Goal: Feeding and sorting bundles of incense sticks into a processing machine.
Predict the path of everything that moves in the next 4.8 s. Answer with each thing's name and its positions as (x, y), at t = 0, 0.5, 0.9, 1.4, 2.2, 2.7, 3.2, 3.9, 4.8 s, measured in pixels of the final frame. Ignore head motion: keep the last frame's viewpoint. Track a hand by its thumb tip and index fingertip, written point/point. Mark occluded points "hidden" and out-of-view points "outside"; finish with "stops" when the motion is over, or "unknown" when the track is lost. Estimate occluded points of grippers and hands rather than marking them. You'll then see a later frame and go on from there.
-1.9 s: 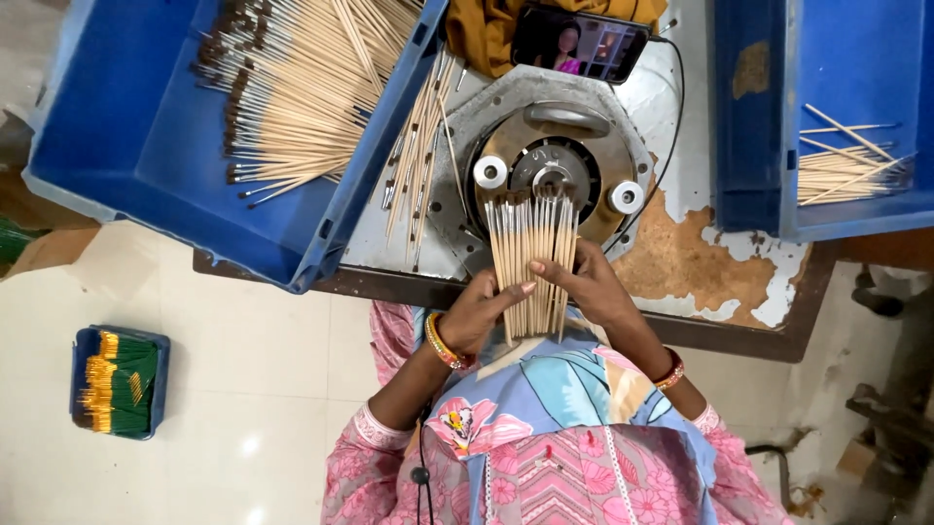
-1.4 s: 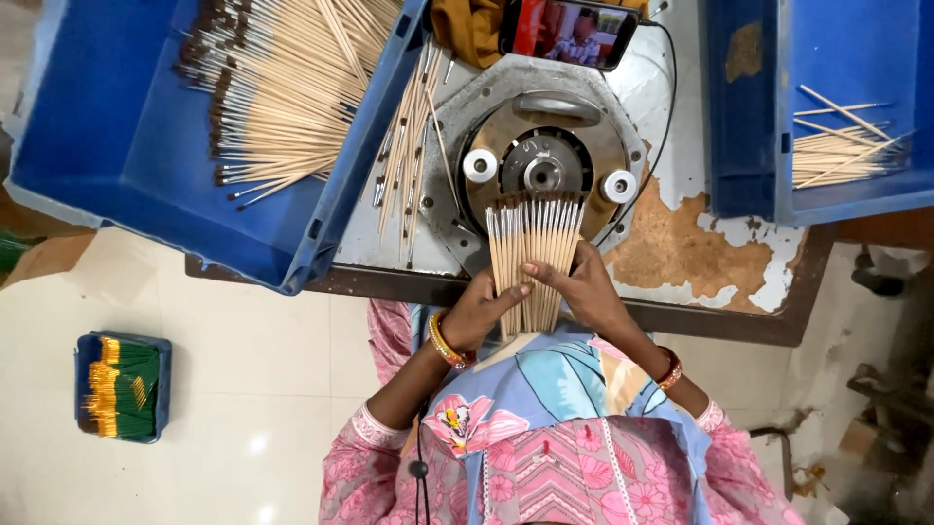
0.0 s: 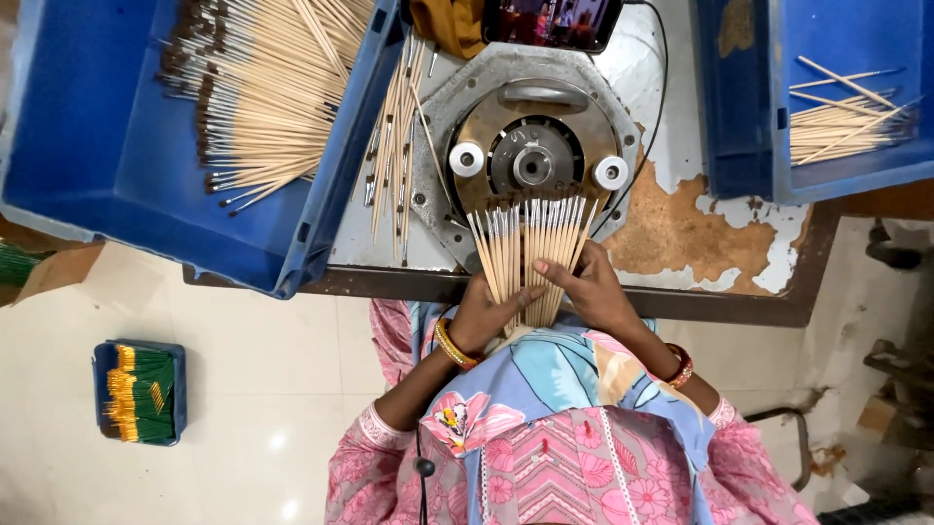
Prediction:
bundle of wooden-handled paintbrushes: (530, 255) (532, 259) (521, 261) (518, 264) (521, 262) (524, 262) (523, 265) (459, 183) (447, 198)
smaller bunch of wooden-handled paintbrushes: hidden hidden (603, 216) (590, 216) (619, 226) (610, 230) (600, 230) (567, 240) (535, 267)
left hand: (535, 293)/(537, 270) (539, 286)/(541, 270) (546, 288)/(549, 276) (545, 295)/(544, 281) (547, 298)/(546, 286) (548, 300)/(549, 286) (547, 303)/(547, 289) (492, 220)/(501, 219) (492, 233)/(497, 233)
right hand: (540, 264)/(540, 252) (552, 266)/(541, 271) (583, 221)/(573, 231) (580, 228)/(556, 248) (574, 242)/(575, 237) (569, 250)/(578, 240) (568, 251)/(586, 258) (547, 255)/(532, 262) (536, 284)/(528, 264)

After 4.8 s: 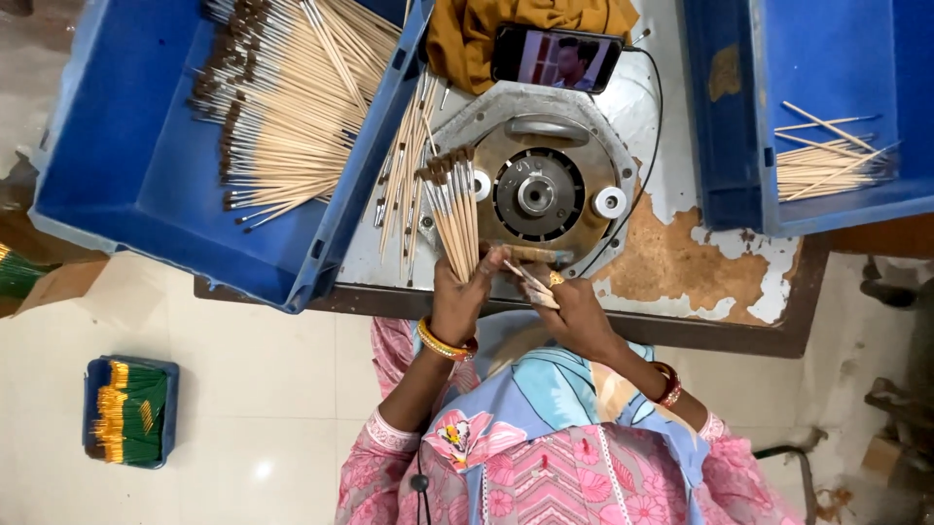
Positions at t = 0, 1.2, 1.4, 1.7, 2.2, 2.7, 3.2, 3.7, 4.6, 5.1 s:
bundle of wooden-handled paintbrushes: (455, 219) (424, 258) (418, 246) (415, 239) (408, 245) (363, 256) (387, 204) (448, 242) (530, 277) (540, 278)
smaller bunch of wooden-handled paintbrushes: (537, 287) (544, 297) (537, 295) (532, 294) (534, 282) (502, 302) (526, 230) (520, 234) hidden hidden
left hand: (497, 253)/(501, 253) (494, 303)/(489, 294) (489, 286)/(481, 278) (486, 278)/(477, 271) (475, 280)/(464, 272) (449, 287)/(428, 288) (407, 221)/(398, 218) (468, 273)/(481, 273) (535, 309)/(548, 298) (542, 308)/(549, 288)
right hand: (538, 304)/(531, 284) (524, 319)/(513, 334) (516, 305)/(502, 303) (516, 306)/(502, 295) (521, 314)/(514, 329) (509, 322)/(501, 314) (509, 233)/(502, 251) (494, 231)/(489, 252) (539, 286)/(535, 283) (542, 282)/(541, 269)

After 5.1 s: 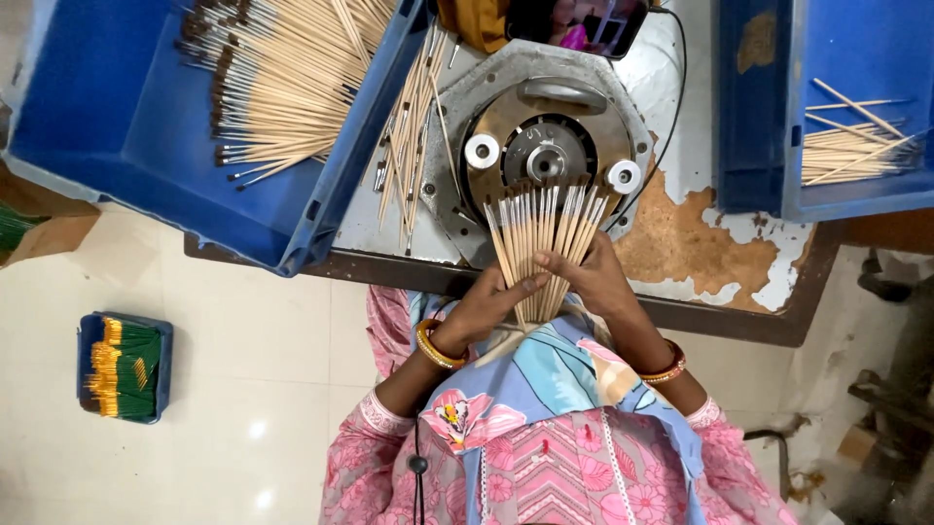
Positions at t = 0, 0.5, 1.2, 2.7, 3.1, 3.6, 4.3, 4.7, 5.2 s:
bundle of wooden-handled paintbrushes: (541, 249) (539, 254) (536, 261) (483, 237) (484, 237) (465, 213) (546, 223) (538, 232) (542, 256)
smaller bunch of wooden-handled paintbrushes: hidden hidden hidden (606, 151) (594, 157) (519, 293) hidden hidden hidden
left hand: (541, 280)/(550, 260) (538, 276)/(546, 264) (542, 280)/(543, 261) (507, 255)/(526, 232) (509, 258)/(529, 236) (492, 232)/(518, 211) (545, 240)/(550, 227) (550, 270)/(551, 243) (544, 285)/(554, 270)
right hand: (544, 254)/(543, 240) (542, 258)/(541, 253) (550, 260)/(546, 269) (587, 160)/(581, 171) (583, 174)/(575, 174) (535, 292)/(510, 274) (577, 223)/(550, 218) (558, 232)/(551, 231) (551, 268)/(552, 261)

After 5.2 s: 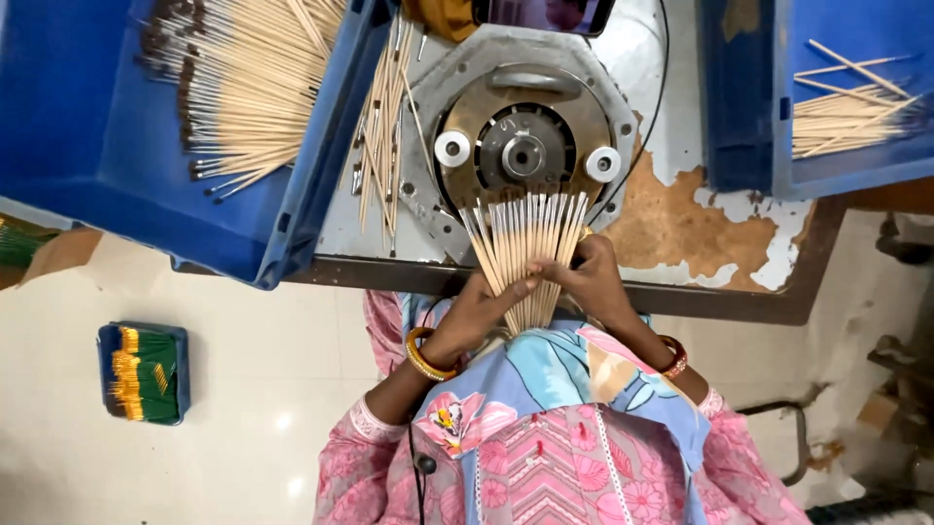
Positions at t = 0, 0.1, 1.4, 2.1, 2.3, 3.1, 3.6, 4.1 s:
bundle of wooden-handled paintbrushes: (525, 252) (526, 253) (460, 234) (444, 227) (443, 229) (476, 220) (524, 242) (523, 248)
smaller bunch of wooden-handled paintbrushes: hidden hidden (542, 281) (589, 140) (568, 151) (597, 223) hidden hidden
left hand: (529, 283)/(539, 265) (533, 285)/(539, 267) (493, 250)/(497, 232) (469, 238)/(477, 214) (468, 239)/(476, 217) (500, 241)/(514, 222) (518, 272)/(526, 258) (516, 272)/(522, 259)
right hand: (536, 265)/(537, 257) (536, 264)/(539, 257) (543, 270)/(546, 259) (581, 154)/(575, 162) (559, 163)/(548, 160) (556, 244)/(542, 235) (525, 257)/(529, 245) (520, 260)/(523, 249)

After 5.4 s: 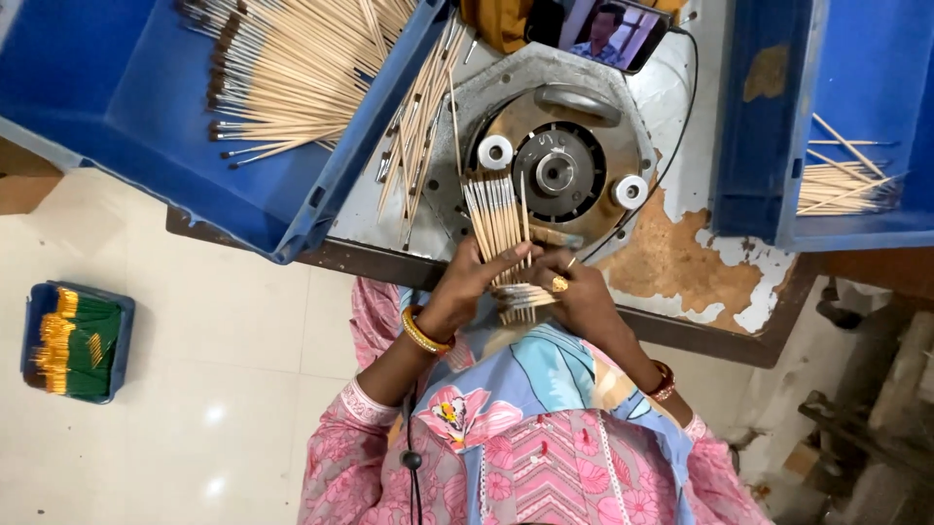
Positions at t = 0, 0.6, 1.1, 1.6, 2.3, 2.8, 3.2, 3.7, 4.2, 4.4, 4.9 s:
bundle of wooden-handled paintbrushes: (499, 233) (473, 232) (485, 240) (471, 213) (543, 261) (548, 261) (548, 261) (544, 262) (543, 262) (541, 262) (517, 255)
smaller bunch of wooden-handled paintbrushes: (531, 296) (674, 168) (600, 157) (535, 284) hidden hidden hidden hidden hidden hidden (585, 253)
left hand: (521, 248)/(529, 243) (493, 229)/(504, 219) (502, 242)/(513, 231) (498, 224)/(514, 207) (543, 277)/(554, 263) (547, 288)/(550, 269) (533, 287)/(550, 278) (538, 289)/(547, 282) (529, 284)/(536, 290) (533, 282)/(542, 284) (533, 271)/(543, 255)
right hand: (542, 284)/(545, 275) (632, 183)/(622, 181) (582, 176)/(579, 172) (538, 286)/(526, 263) (553, 266)/(544, 254) (547, 269)/(547, 258) (541, 272)/(540, 258) (535, 274)/(535, 264) (538, 268)/(535, 262) (543, 267)/(537, 259) (566, 247)/(555, 246)

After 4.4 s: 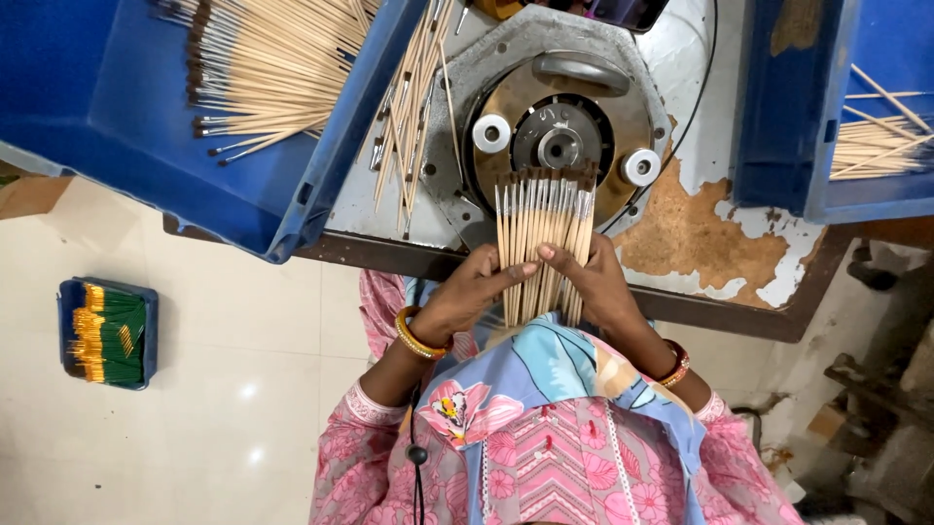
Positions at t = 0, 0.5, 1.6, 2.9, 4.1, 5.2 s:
bundle of wooden-handled paintbrushes: (541, 245) (516, 240) (464, 208) (517, 235) (482, 222) (483, 207)
smaller bunch of wooden-handled paintbrushes: hidden (588, 235) (607, 114) (590, 222) (662, 197) (514, 269)
left hand: (533, 268)/(544, 269) (533, 257)/(544, 238) (484, 217)/(501, 198) (526, 250)/(544, 226) (493, 223)/(516, 204) (490, 212)/(528, 205)
right hand: (544, 251)/(538, 242) (567, 230)/(557, 228) (575, 135)/(573, 132) (564, 228)/(551, 209) (605, 204)/(597, 205) (533, 262)/(526, 246)

